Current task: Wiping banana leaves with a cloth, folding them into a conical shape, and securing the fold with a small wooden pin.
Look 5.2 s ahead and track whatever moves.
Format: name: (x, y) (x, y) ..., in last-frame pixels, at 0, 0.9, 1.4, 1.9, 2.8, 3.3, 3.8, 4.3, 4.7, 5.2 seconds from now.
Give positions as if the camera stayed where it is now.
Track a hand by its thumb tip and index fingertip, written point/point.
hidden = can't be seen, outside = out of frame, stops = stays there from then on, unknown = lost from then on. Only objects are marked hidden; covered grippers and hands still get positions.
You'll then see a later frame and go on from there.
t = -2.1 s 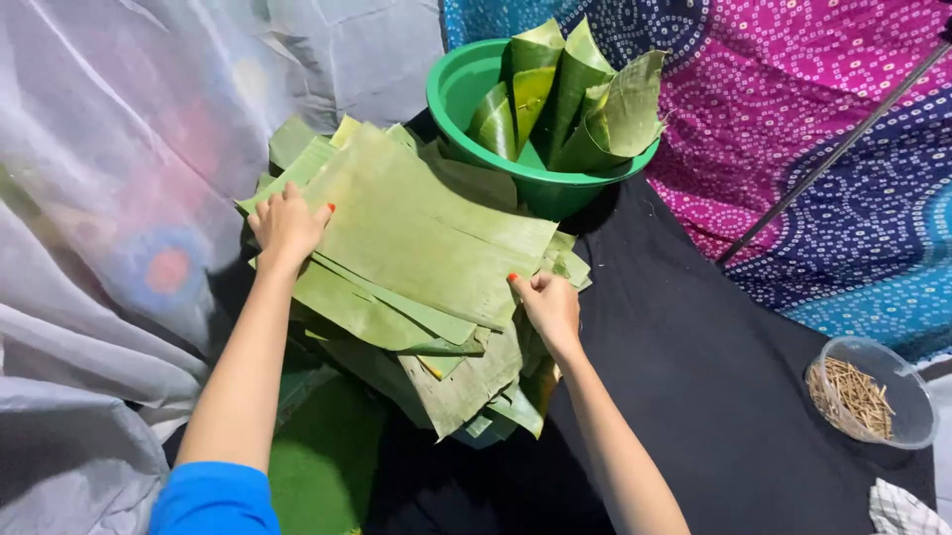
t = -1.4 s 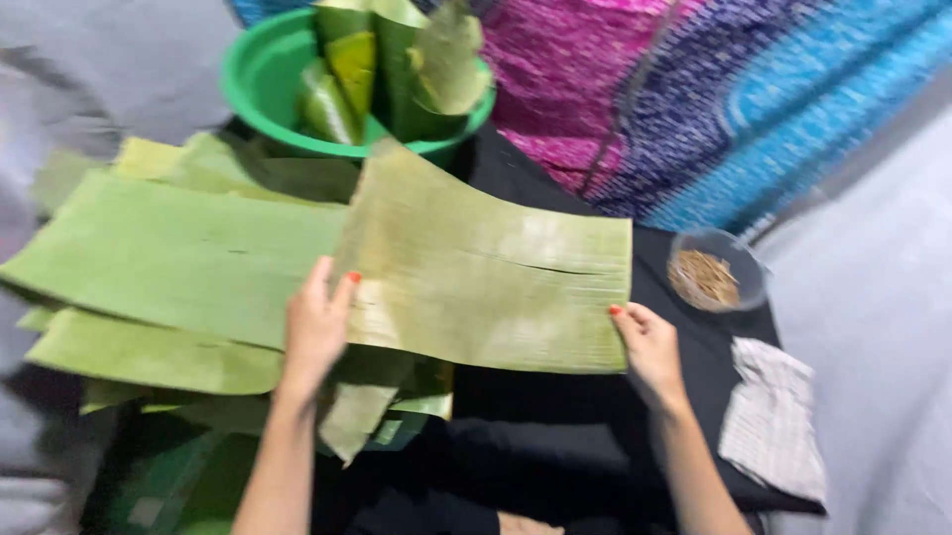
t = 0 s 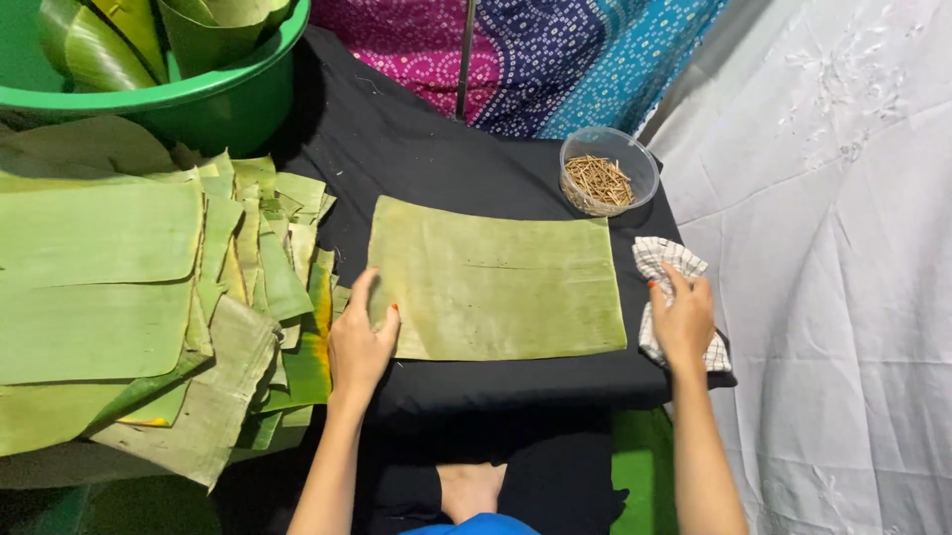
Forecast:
banana leaf sheet: (498, 285) (488, 300) (518, 292) (499, 295) (497, 295) (549, 286) (505, 289) (511, 292) (537, 321) (506, 293)
white checkered cloth: (677, 297) (524, 289) (432, 270) (588, 274) (613, 277) (502, 281) (669, 278) (678, 280) stops
left hand: (390, 312)/(374, 272) (410, 323)/(406, 309) (407, 334)/(406, 313) (407, 327)/(405, 307) (405, 325)/(403, 305) (405, 328)/(403, 308) (395, 321)/(401, 297) (378, 323)/(406, 279) (403, 326)/(413, 316) (373, 278)/(374, 280)
right hand: (652, 290)/(663, 269) (505, 282)/(512, 263) (415, 259)/(419, 246) (573, 264)/(581, 242) (595, 264)/(603, 244) (479, 256)/(497, 267) (628, 275)/(624, 257) (629, 282)/(604, 277) (634, 294)/(624, 278) (620, 291)/(613, 281)

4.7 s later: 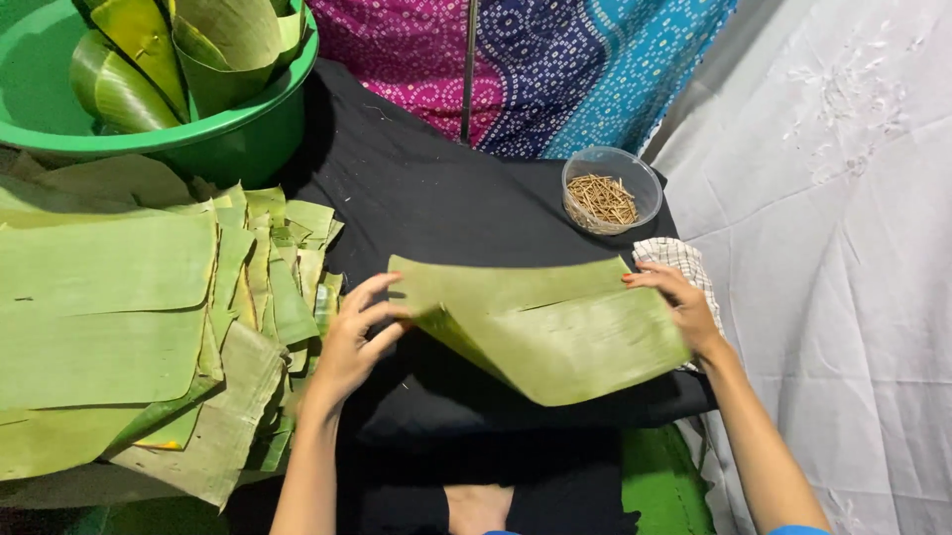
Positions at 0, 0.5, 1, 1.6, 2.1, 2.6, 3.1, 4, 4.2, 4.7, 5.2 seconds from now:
banana leaf sheet: (538, 324) (509, 297) (509, 301) (564, 297) (493, 307) (523, 303) (502, 299) (503, 299) (501, 301) (504, 301) (493, 306)
white checkered cloth: (681, 282) (681, 282) (676, 288) (456, 284) (540, 276) (438, 289) (622, 268) (636, 260) stops
left hand: (406, 326)/(415, 317) (380, 281)/(380, 283) (389, 285)/(384, 281) (386, 287)/(384, 285) (388, 285)/(386, 285) (388, 288)/(386, 287) (389, 285)/(385, 285) (387, 283)/(386, 281) (387, 283)/(385, 280) (387, 276)/(392, 276) (376, 271)/(380, 271)
right hand: (637, 300)/(627, 283) (624, 296)/(617, 286) (655, 281)/(689, 260) (477, 273)/(488, 262) (529, 269)/(542, 247) (433, 284)/(438, 270) (619, 274)/(629, 257) (601, 283)/(619, 267) (594, 282)/(620, 269) (592, 287)/(616, 268) (590, 296)/(604, 287)

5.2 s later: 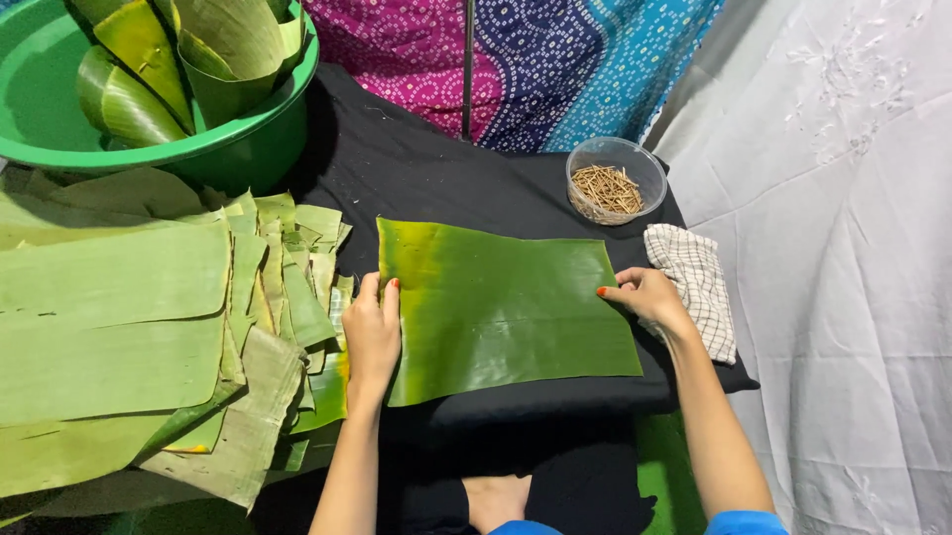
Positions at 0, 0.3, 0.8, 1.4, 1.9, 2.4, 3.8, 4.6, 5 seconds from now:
banana leaf sheet: (506, 312) (507, 307) (546, 334) (537, 335) (549, 323) (543, 307) (481, 319) (461, 295) (460, 289)
left hand: (391, 283)/(394, 282) (391, 281)/(394, 280) (414, 332)/(407, 327) (439, 401)/(453, 397) (445, 337)/(450, 332) (445, 324)/(448, 325) (458, 318)/(456, 305) (471, 325)/(464, 301) (465, 305)/(451, 302)
right hand: (601, 298)/(614, 287) (614, 315)/(612, 281) (673, 293)/(689, 285) (632, 297)/(624, 278) (741, 298)/(665, 281) (597, 340)/(613, 315) (543, 361)/(547, 303) (553, 320)/(553, 310) (544, 324)/(546, 312)

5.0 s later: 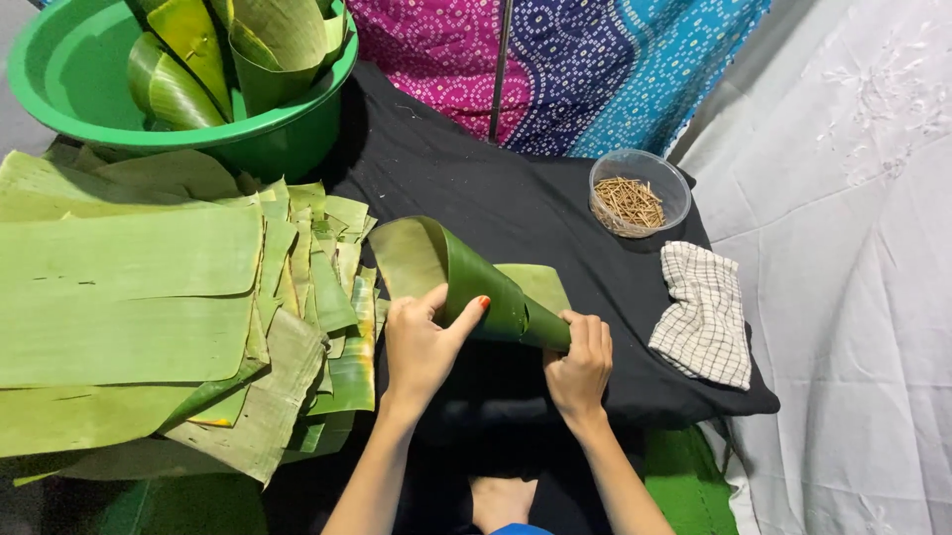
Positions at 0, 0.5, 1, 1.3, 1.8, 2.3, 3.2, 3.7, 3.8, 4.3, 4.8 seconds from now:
banana leaf sheet: (476, 290) (497, 287) (494, 285) (495, 273) (465, 281) (474, 287) (488, 278) (486, 279) (489, 277) (499, 281) (500, 302)
left hand: (482, 306)/(468, 301) (500, 314)/(479, 312) (493, 304)/(473, 296) (496, 313)/(378, 295) (504, 316)/(485, 289) (476, 302)/(461, 279) (496, 294)/(485, 277) (492, 314)/(512, 290) (496, 303)/(503, 284) (512, 320)/(518, 300) (509, 318)/(498, 296)
right hand: (555, 331)/(559, 318) (569, 322)/(581, 308) (570, 322)/(583, 314) (564, 323)/(575, 310) (536, 351)/(530, 322) (532, 375)/(536, 315) (509, 389)/(500, 347) (510, 396)/(506, 349) (506, 396)/(503, 346) (493, 385)/(537, 335) (523, 384)/(547, 302)

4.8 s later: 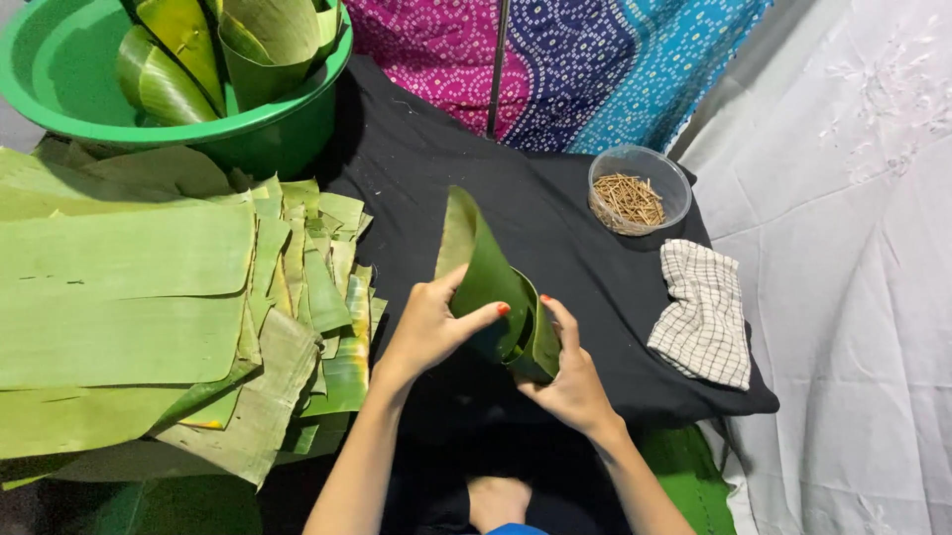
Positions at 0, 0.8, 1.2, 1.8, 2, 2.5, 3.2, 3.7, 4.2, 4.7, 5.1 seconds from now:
banana leaf sheet: (498, 297) (500, 290) (500, 293) (506, 286) (495, 287) (495, 300) (514, 308) (513, 308) (512, 308) (515, 309) (524, 314)
left hand: (507, 313)/(495, 291) (508, 315)/(479, 333) (511, 327)/(499, 311) (544, 307)/(505, 272) (566, 355)/(503, 291) (521, 344)/(511, 304) (512, 342)/(519, 322) (514, 342)/(523, 322) (506, 331)/(521, 309) (525, 363)/(516, 309) (510, 337)/(530, 340)
right hand: (521, 380)/(546, 297) (531, 348)/(546, 298) (529, 362)/(539, 296) (513, 345)/(551, 291) (518, 343)/(547, 293) (558, 331)/(564, 289) (537, 306)/(539, 306) (521, 326)/(523, 314) (528, 327)/(525, 316) (534, 333)/(537, 319) (533, 328)/(562, 323)

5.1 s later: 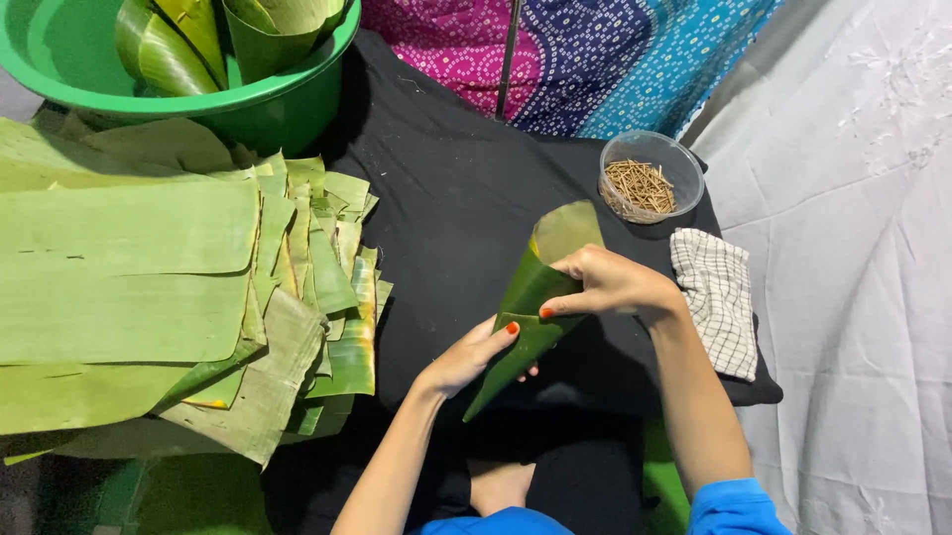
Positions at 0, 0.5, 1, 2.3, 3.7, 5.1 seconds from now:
banana leaf sheet: (533, 300) (538, 301) (536, 311) (530, 299) (621, 212) (605, 204)
left hand: (517, 322)/(537, 326) (523, 326)/(487, 250) (526, 343)/(529, 289) (550, 317)/(535, 313) (633, 227)/(620, 218) (625, 225)/(611, 222)
right hand: (541, 314)/(572, 309) (540, 332)/(585, 300) (533, 343)/(576, 302) (569, 356)/(580, 316) (637, 191)/(651, 200) (647, 208)/(656, 205)

